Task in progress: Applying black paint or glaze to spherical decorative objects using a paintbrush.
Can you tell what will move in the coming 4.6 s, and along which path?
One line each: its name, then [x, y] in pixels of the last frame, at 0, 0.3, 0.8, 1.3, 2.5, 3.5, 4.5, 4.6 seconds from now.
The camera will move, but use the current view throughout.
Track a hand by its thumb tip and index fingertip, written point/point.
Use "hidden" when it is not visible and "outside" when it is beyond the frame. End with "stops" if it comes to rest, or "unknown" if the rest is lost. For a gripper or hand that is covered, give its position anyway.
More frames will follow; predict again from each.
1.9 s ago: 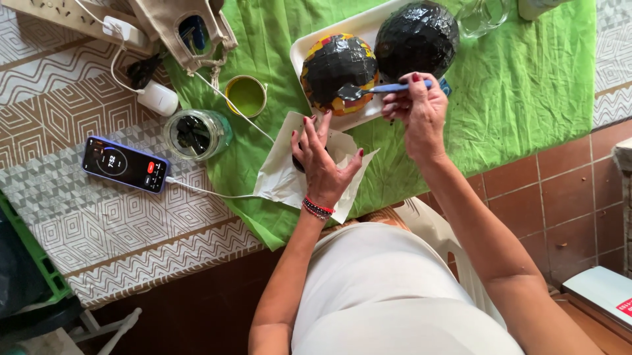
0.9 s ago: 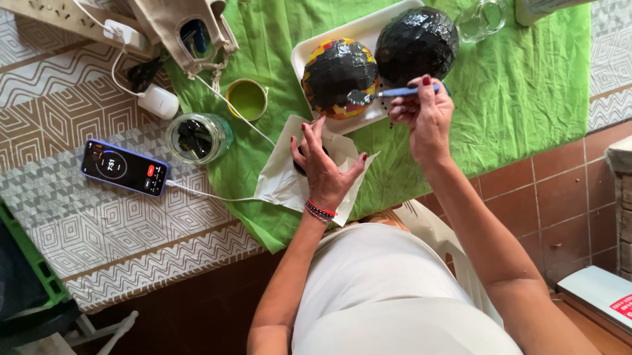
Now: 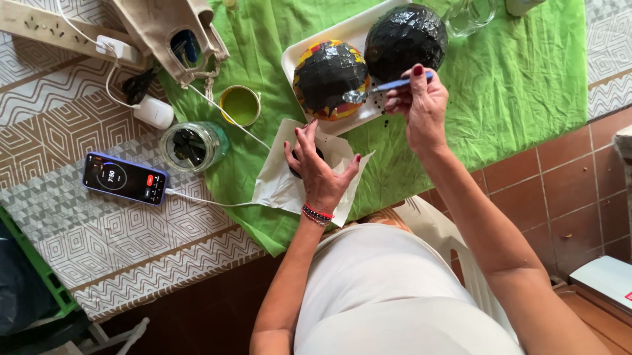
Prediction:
blue-handled paint applicator: [389, 86] [390, 85] [374, 122] [362, 118] [373, 104] [373, 84] [356, 117] [356, 118]
left hand: [360, 153]/[302, 130] [360, 153]/[298, 128] [325, 155]/[274, 141] [318, 161]/[272, 143] [318, 160]/[277, 140] [319, 161]/[282, 141] [318, 160]/[278, 141] [318, 160]/[277, 141]
right hand: [420, 71]/[407, 78] [425, 67]/[411, 75] [400, 103]/[392, 109] [391, 107]/[383, 110] [404, 89]/[394, 95] [398, 66]/[391, 76] [376, 104]/[373, 107] [377, 106]/[373, 108]

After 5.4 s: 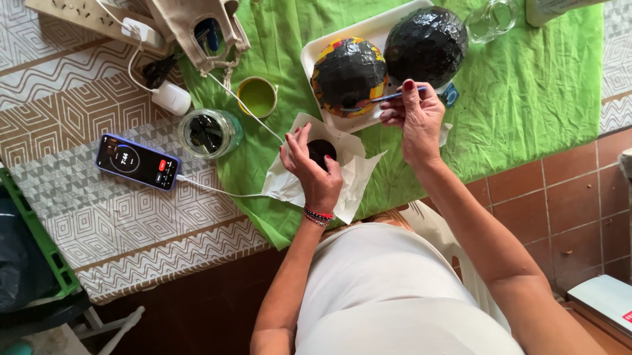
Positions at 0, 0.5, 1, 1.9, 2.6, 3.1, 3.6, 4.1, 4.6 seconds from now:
blue-handled paint applicator: [385, 98] [381, 86] [380, 86] [376, 109] [379, 90] [374, 90] [374, 90] [356, 119] [367, 115]
right hand: [414, 84]/[405, 91] [410, 66]/[402, 80] [408, 67]/[401, 78] [404, 97]/[396, 100] [408, 73]/[401, 82] [401, 72]/[396, 84] [398, 72]/[394, 82] [378, 115]/[373, 115] [391, 114]/[383, 113]

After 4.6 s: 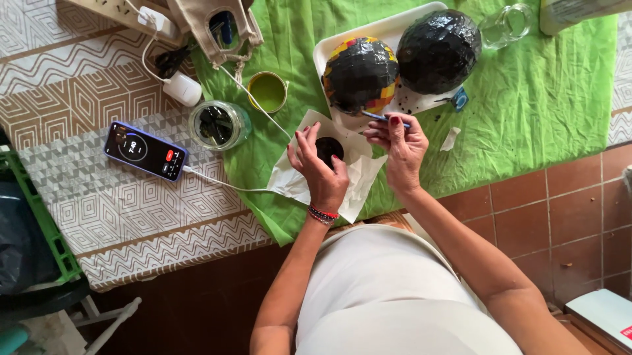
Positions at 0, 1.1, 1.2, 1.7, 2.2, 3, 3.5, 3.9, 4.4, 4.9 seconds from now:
blue-handled paint applicator: [375, 117] [369, 110] [368, 111] [368, 91] [384, 82] [374, 95] [373, 97] [362, 99] [371, 75] [367, 82]
right hand: [399, 118]/[390, 116] [389, 105]/[383, 105] [385, 108]/[381, 107] [387, 84]/[381, 84] [412, 74]/[402, 76] [396, 85]/[391, 88] [395, 89]/[388, 92] [379, 92]/[376, 93] [395, 63]/[388, 66] [377, 65]/[375, 72]

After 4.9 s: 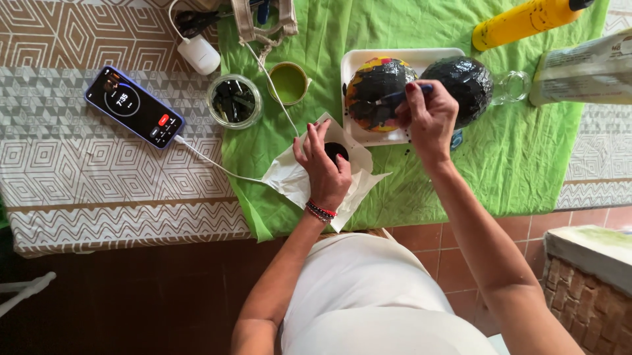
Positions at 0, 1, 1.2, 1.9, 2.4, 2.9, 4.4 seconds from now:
blue-handled paint applicator: [395, 97] [405, 83] [392, 92] [425, 97] [422, 133] [427, 138] [362, 165]
left hand: [338, 157]/[310, 124] [335, 157]/[307, 123] [335, 156]/[307, 122] [335, 157]/[310, 123] [353, 167]/[319, 127] [346, 174]/[321, 128] [342, 174]/[316, 133]
right hand: [411, 84]/[405, 90] [427, 68]/[418, 72] [412, 79]/[407, 83] [460, 102]/[447, 100] [449, 141]/[442, 135] [456, 148]/[448, 140] [371, 177]/[366, 175]

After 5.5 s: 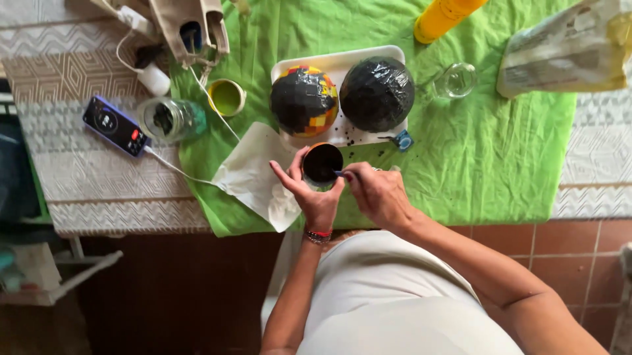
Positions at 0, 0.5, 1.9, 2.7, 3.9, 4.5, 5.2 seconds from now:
blue-handled paint applicator: [341, 174] [364, 158] [359, 180] stops
small cup of black paint: [322, 165] [336, 158] [339, 171] stops
left hand: [340, 175]/[270, 162] [356, 165]/[286, 166] [324, 160]/[287, 151] [325, 160]/[284, 148] [267, 133]/[238, 106] [272, 139]/[234, 112] [260, 131]/[241, 90]
right hand: [349, 178]/[343, 169] [384, 153]/[375, 151] [304, 37]/[296, 41] [298, 32]/[287, 28] [329, 29]/[337, 35] [322, 58]/[324, 32] [333, 59]/[330, 44]

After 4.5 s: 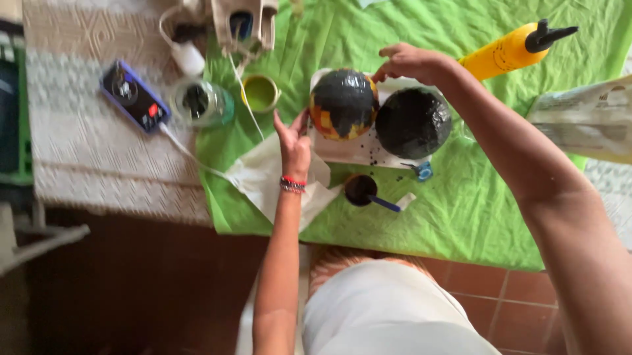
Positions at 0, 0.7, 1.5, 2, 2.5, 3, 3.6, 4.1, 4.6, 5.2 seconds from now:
blue-handled paint applicator: [381, 202] [381, 202] [381, 202] [376, 204] [359, 210] [334, 176] [344, 153] [366, 147] [350, 140] [356, 138]
small cup of black paint: [360, 189] [360, 189] [360, 189] [360, 189] [350, 193] [306, 164] [306, 148] [286, 141] [281, 138] [282, 136]
partly painted yellow-and-red checkered sphere: [344, 104] [349, 106] [337, 124] stops
left hand: [307, 142]/[277, 108] [299, 131]/[293, 88] [298, 145]/[293, 110] [357, 224]/[334, 186] [355, 211]/[333, 176] [312, 179]/[269, 150] [319, 165]/[268, 134] [303, 156]/[250, 136] [298, 151]/[246, 136] [298, 151]/[249, 134]
right hand: [377, 79]/[381, 58] [385, 83]/[381, 70] [395, 108]/[397, 98] [375, 206]/[387, 192] [359, 208]/[357, 202] [345, 173]/[340, 169] [368, 156]/[365, 147] [387, 151]/[387, 144] [369, 142]/[371, 136] [376, 139]/[378, 138]

